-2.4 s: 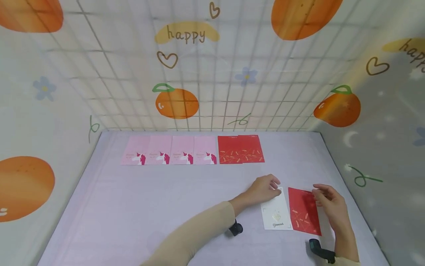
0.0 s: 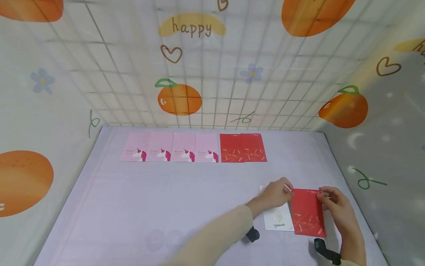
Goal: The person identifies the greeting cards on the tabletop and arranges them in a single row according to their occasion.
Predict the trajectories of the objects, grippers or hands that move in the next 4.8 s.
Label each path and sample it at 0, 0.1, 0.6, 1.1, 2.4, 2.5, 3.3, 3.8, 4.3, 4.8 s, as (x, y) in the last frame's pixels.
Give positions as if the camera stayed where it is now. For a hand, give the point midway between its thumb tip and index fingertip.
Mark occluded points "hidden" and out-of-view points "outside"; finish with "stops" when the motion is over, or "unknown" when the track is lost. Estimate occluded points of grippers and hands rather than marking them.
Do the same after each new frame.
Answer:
red card with gold pattern: (308, 212) (308, 210) (308, 203) (284, 197) (220, 197) (219, 197) (214, 202) (216, 192) stops
left hand: (291, 192) (291, 190) (292, 181) (271, 175) (207, 176) (206, 177) (200, 181) (203, 191) (204, 196) (203, 195)
right hand: (317, 190) (317, 188) (321, 182) (298, 178) (232, 176) (231, 176) (223, 179) (228, 172) stops

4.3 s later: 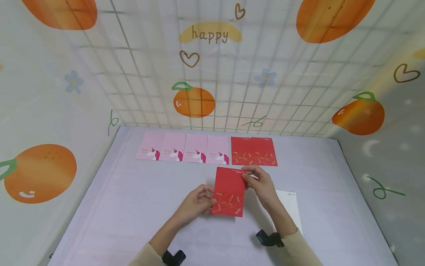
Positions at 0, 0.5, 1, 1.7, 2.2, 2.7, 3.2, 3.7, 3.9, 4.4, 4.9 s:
red card with gold pattern: (228, 191) (228, 190) (222, 182) (221, 182) (228, 179) (240, 176) (255, 173) (268, 168) (272, 165) (278, 159) (286, 151)
left hand: (214, 196) (214, 195) (208, 189) (207, 188) (214, 185) (226, 181) (242, 175) (255, 170) (259, 169) (261, 170) (263, 177)
right hand: (241, 172) (241, 171) (236, 182) (234, 187) (239, 184) (251, 181) (266, 178) (279, 172) (282, 171) (290, 163) (298, 154)

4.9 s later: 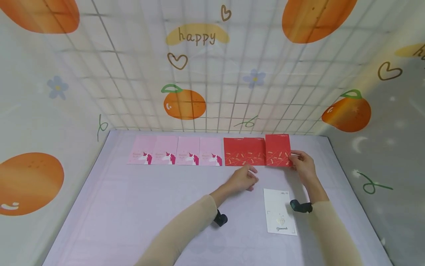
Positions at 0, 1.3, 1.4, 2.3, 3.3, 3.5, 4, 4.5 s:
left hand: (256, 177) (262, 192) (262, 192) (263, 195) stops
right hand: (289, 152) (289, 153) (289, 153) (290, 162) (287, 183) (286, 186) (285, 189) (285, 192)

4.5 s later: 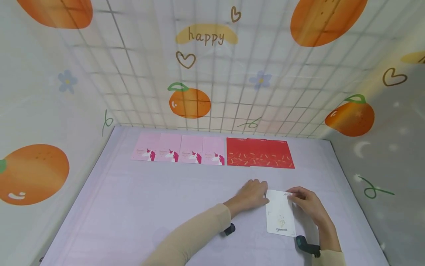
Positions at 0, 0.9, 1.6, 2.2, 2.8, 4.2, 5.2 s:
white card with diamond drawing: (280, 213) (274, 208) (250, 202) (225, 197) (211, 203) (214, 196) (209, 185)
left hand: (264, 197) (260, 192) (237, 186) (213, 182) (198, 188) (201, 202) (196, 193)
right hand: (286, 193) (283, 187) (260, 181) (235, 176) (220, 181) (224, 175) (220, 190)

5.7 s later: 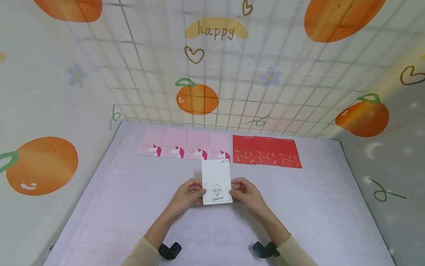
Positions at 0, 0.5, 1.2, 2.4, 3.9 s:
white card with diamond drawing: (216, 182) (234, 177) (256, 176) (295, 158) (312, 154)
left hand: (204, 188) (222, 183) (243, 181) (261, 179) (210, 182)
right hand: (228, 187) (245, 183) (266, 183) (307, 164) (324, 157)

